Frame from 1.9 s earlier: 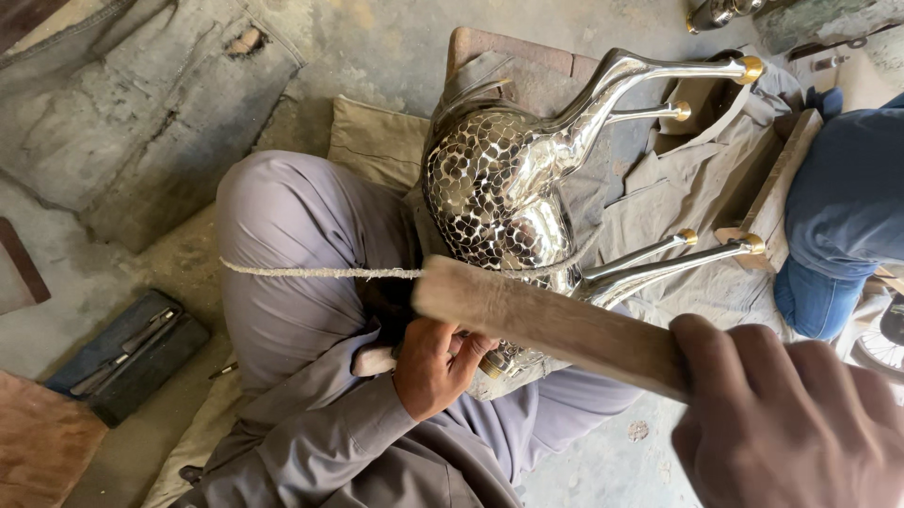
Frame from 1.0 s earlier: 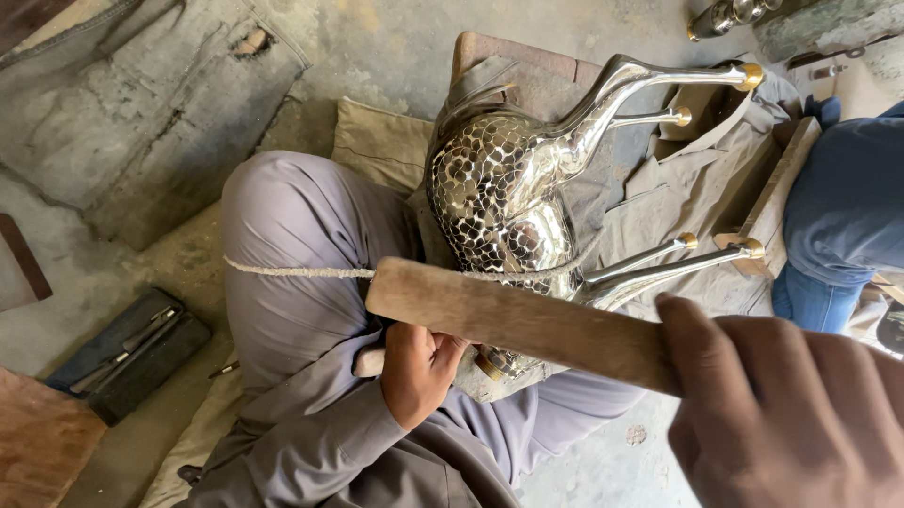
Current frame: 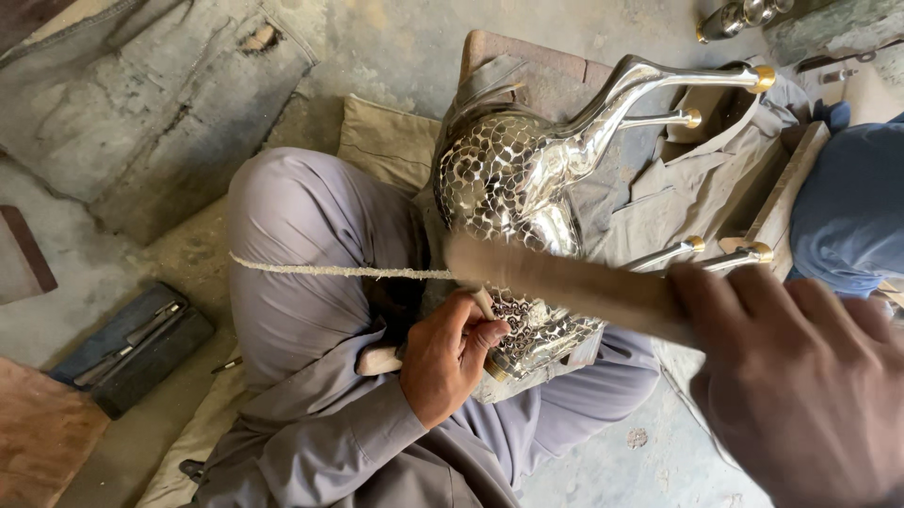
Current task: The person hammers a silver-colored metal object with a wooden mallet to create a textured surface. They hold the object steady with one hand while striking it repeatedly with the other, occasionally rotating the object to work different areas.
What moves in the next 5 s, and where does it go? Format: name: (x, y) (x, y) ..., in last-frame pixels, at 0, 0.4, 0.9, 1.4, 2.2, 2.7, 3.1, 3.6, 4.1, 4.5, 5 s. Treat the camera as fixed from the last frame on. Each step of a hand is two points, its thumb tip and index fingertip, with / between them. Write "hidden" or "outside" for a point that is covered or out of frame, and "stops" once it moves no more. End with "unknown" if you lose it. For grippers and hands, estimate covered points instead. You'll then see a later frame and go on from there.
wooden bar mallet: (643, 301) (638, 289) (653, 315) (633, 306) (627, 317) (628, 319) (620, 308) (691, 343) (719, 356) (674, 342) (655, 344)
small engraving chisel: (483, 306) (485, 305) (491, 313) (491, 312) (491, 314) (476, 313) (478, 313) (476, 310) (522, 329) (493, 328) (497, 329)
left hand: (506, 322)/(487, 320) (508, 325)/(488, 319) (509, 327)/(490, 321) (508, 328)/(490, 320) (507, 326)/(491, 321) (489, 324)/(478, 316) (495, 327)/(481, 318) (499, 329)/(485, 320) (534, 351)/(519, 336) (519, 347)/(500, 335) (519, 349)/(502, 331)
right hand: (703, 308)/(691, 272) (698, 327)/(701, 278) (705, 338)/(702, 294) (709, 334)/(708, 306) (715, 365)/(711, 321) (712, 364)/(715, 306) (687, 310)/(667, 284) (746, 396)/(783, 331) (767, 416)/(798, 351) (705, 393)/(716, 300) (718, 372)/(684, 315)

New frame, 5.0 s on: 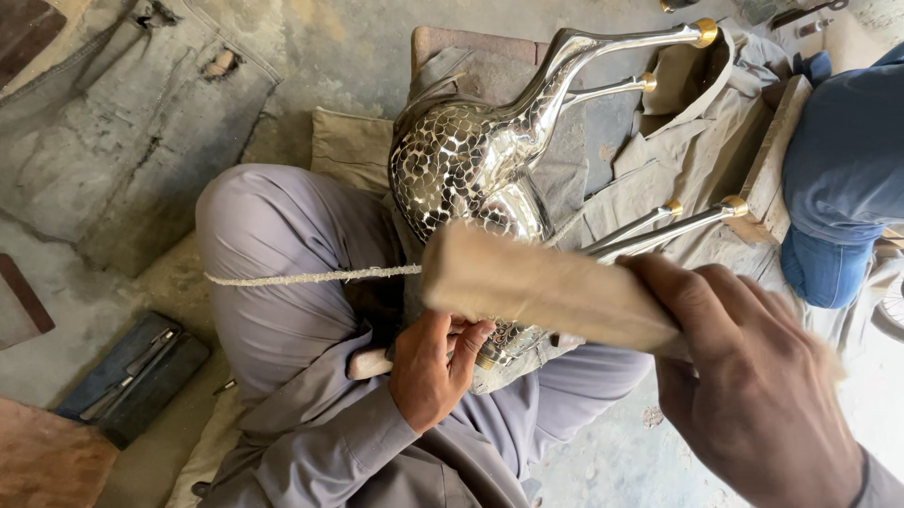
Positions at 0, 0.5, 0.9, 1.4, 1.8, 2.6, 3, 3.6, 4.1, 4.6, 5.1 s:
wooden bar mallet: (614, 303) (633, 301) (631, 299) (628, 314) (628, 319) (657, 311) (664, 349) (696, 374) (700, 421) (684, 362) (695, 360)
small engraving chisel: (467, 311) (471, 312) (473, 308) hidden hidden (488, 312) (474, 305) (452, 293) (584, 311) (576, 319) (574, 317)
left hand: (489, 327)/(474, 313) (489, 328)/(475, 314) (490, 325)/(476, 311) (492, 325)/(478, 313) (487, 323)/(481, 298) (505, 333)/(493, 326) (502, 336)/(486, 326) (475, 323)/(461, 296) (571, 340)/(592, 307) (563, 338)/(582, 311) (555, 334)/(572, 307)
right hand: (679, 323)/(637, 270) (663, 324)/(659, 257) (665, 323)/(657, 264) (696, 333)/(662, 282) (692, 322)/(663, 280) (715, 358)/(718, 270) (699, 358)/(685, 307) (643, 405)/(665, 411) (633, 433)/(657, 423) (661, 405)/(692, 396) (660, 396)/(681, 392)

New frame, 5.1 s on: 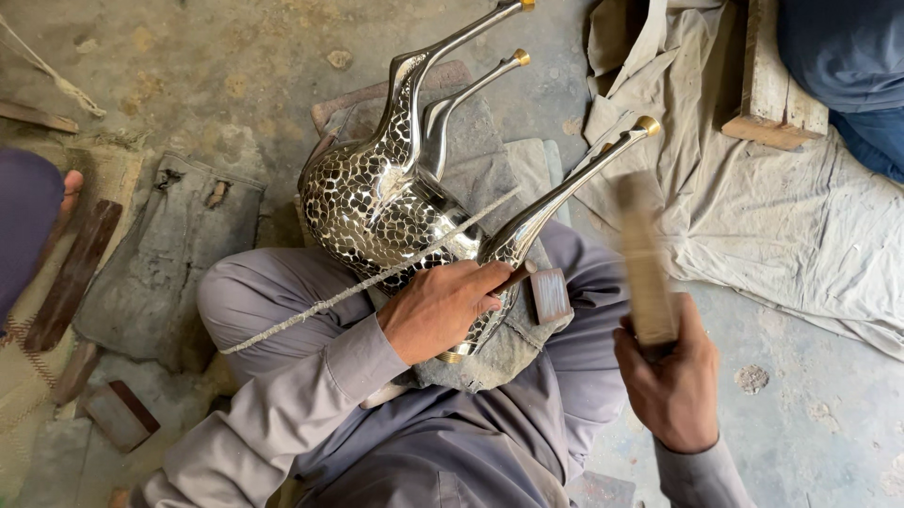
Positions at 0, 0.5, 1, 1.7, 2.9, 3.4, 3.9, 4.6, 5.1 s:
wooden bar mallet: (647, 282) (669, 280) (615, 310) (609, 324) (646, 262) (638, 270) (650, 251) (662, 256) (646, 308)
small engraving chisel: (508, 282) (510, 283) (514, 283) (512, 285) (480, 268) (481, 266) (486, 271) stops
left hand: (495, 304)/(504, 273) (496, 306)/(508, 275) (493, 307)/(508, 275) (493, 301)/(505, 280) (480, 296)/(474, 270) (480, 296)/(473, 267) (479, 301)/(478, 267) (474, 300)/(484, 267) (464, 292)/(485, 264)
right hand: (623, 331)/(645, 320) (613, 333)/(637, 310) (628, 355)/(639, 327) (635, 374)/(644, 353) (649, 308)/(679, 260) (657, 300)/(648, 243) (649, 299)/(664, 248) (633, 305)/(663, 269) (660, 330)/(657, 282)

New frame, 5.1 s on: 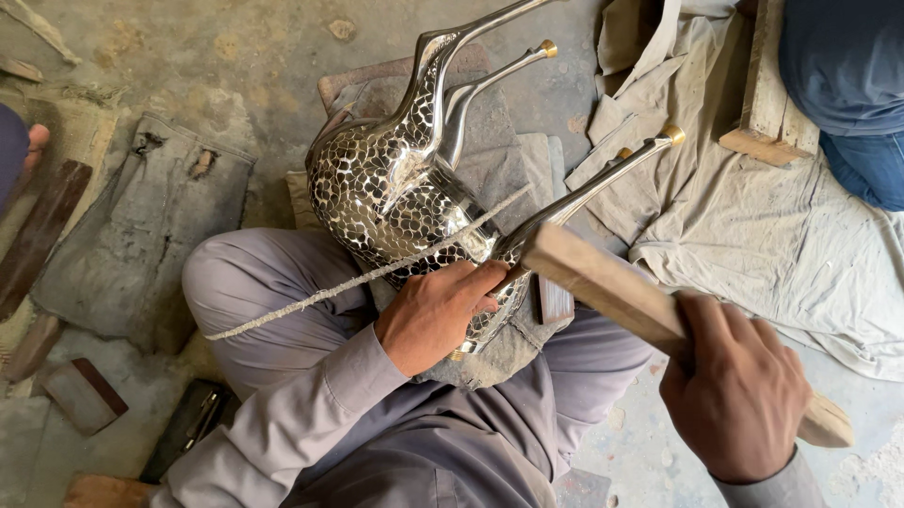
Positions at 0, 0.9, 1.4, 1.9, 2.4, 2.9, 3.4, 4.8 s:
wooden bar mallet: (671, 325) (573, 359) stops
small engraving chisel: (508, 278) (547, 449) (571, 346) (556, 342) (558, 335) (560, 315) (563, 323) (567, 327)
left hand: (479, 294)/(505, 267) (541, 453)/(517, 452) (539, 344)/(542, 311) (385, 178)/(364, 155) (375, 194)/(353, 168) (399, 157)/(391, 144) (402, 153)/(396, 141) (410, 150)/(404, 137)
right hand: (681, 347)/(685, 300) (545, 460)/(538, 443) (574, 352)/(577, 333) (552, 349)/(559, 327) (564, 345)/(564, 328) (565, 324)/(568, 308) (565, 325)/(561, 306) (567, 330)/(562, 312)

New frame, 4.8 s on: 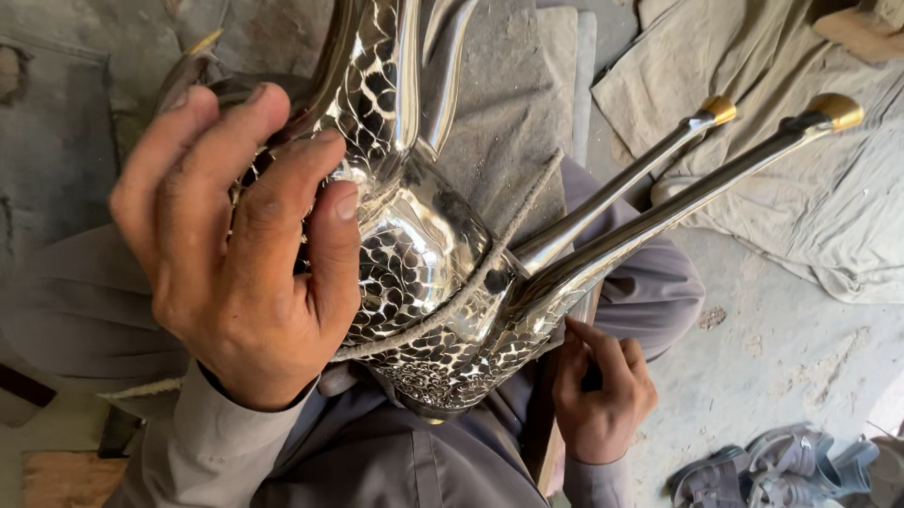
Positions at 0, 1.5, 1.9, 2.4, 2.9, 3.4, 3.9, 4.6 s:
small engraving chisel: (582, 353) (571, 374) (587, 383) (564, 373) (565, 369) (569, 365) (577, 357) (587, 352)
left hand: (349, 176)/(334, 140) (346, 170)/(331, 142) (343, 190)/(328, 161) (338, 200)/(316, 163) (353, 194)/(331, 160) (354, 186)/(339, 151) (365, 184)/(346, 154) (360, 179)/(340, 153)
right hand: (581, 354)/(577, 332) (574, 352)/(577, 334) (563, 372)/(585, 351) (564, 376)/(571, 353) (566, 355)/(568, 337) (563, 344)/(569, 329) (562, 344)/(570, 329) (573, 339)/(578, 324)

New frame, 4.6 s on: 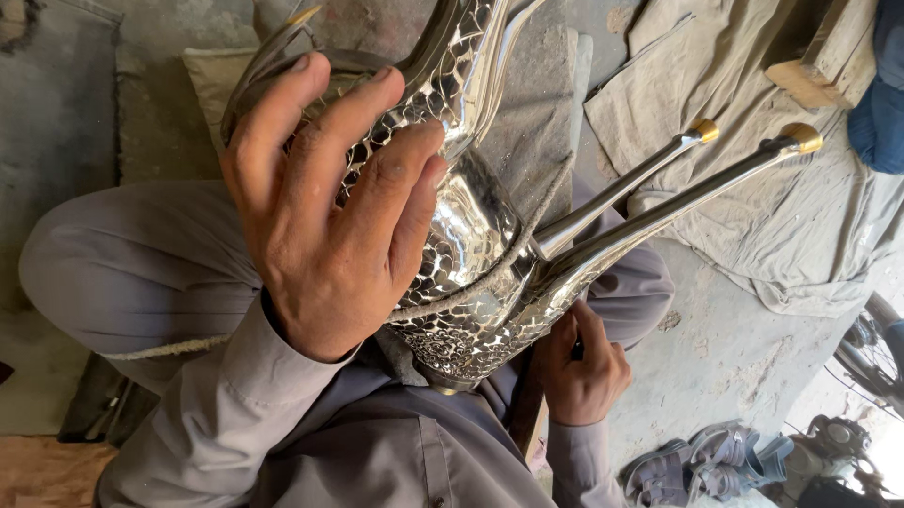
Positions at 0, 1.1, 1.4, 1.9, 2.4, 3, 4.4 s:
small engraving chisel: (578, 339) (555, 436) outside outside (376, 416) hidden (384, 493)
flat wooden stick: hidden (339, 364) (339, 364) hidden hidden (532, 401) (455, 441)
left hand: (443, 158)/(432, 133) (517, 500)/(523, 456) outside/(493, 507) outside (389, 407)/(385, 389) (431, 390)/(412, 389) (387, 507)/(383, 452)
right hand: (566, 326)/(571, 313) (614, 438)/(619, 426) (552, 442)/(585, 403) (431, 399)/(415, 375) (509, 414)/(555, 390) (579, 452)/(592, 417) (404, 497)/(398, 451)

